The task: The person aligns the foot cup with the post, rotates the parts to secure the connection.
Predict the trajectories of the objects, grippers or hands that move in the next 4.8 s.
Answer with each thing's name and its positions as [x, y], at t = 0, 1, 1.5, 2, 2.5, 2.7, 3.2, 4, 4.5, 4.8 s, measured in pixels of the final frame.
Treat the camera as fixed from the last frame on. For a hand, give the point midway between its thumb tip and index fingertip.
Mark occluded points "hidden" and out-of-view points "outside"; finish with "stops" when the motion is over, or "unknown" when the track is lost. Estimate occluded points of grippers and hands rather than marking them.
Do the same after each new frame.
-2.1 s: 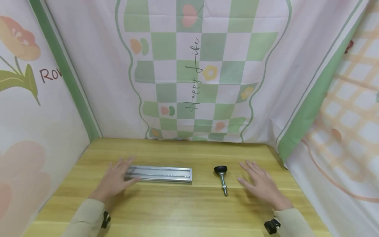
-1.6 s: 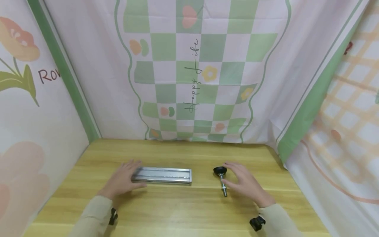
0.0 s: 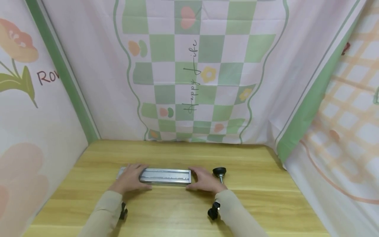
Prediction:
silver aluminum post: [155, 176] [155, 175] [156, 174] [159, 170] [163, 164] [165, 161] [171, 156] [181, 158] [187, 162] [189, 163]
left hand: [158, 176] [158, 176] [159, 175] [160, 172] [164, 167] [165, 165] [171, 163] [188, 166] [196, 170] [199, 170]
right hand: [195, 177] [194, 178] [195, 173] [195, 169] [197, 159] [196, 153] [197, 145] [196, 136] stops

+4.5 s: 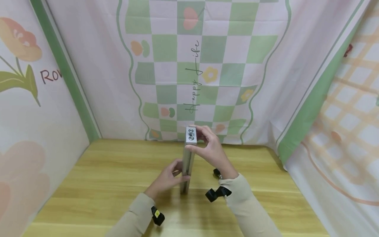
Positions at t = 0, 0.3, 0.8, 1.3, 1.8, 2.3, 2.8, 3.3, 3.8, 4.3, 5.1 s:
left hand: [197, 170] [200, 170] [201, 169] [201, 169] [197, 158] [198, 152] [196, 154] [197, 156] [198, 160] [199, 161] [198, 153]
right hand: [197, 136] [197, 136] [199, 133] [201, 133] [199, 134] [200, 134] [201, 134] [202, 135] [203, 136] stops

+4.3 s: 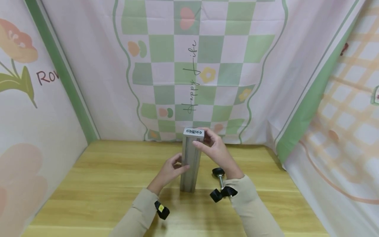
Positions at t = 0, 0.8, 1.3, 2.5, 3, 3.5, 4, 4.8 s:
left hand: [198, 162] [196, 153] [195, 146] [199, 148] stops
right hand: [202, 137] [204, 135] [206, 135] [218, 137] [221, 146] [223, 153] [226, 160] [224, 167]

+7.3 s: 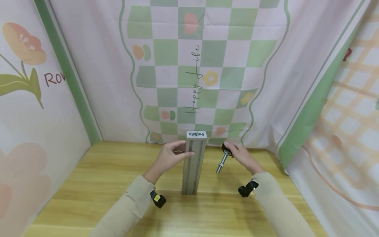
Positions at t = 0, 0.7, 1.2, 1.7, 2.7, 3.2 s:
black foot cup with threaded stem: [225, 155] [225, 142] [226, 129] [223, 118] [205, 112] [200, 113]
right hand: [233, 146] [231, 128] [232, 114] [230, 101] [211, 94] [204, 98]

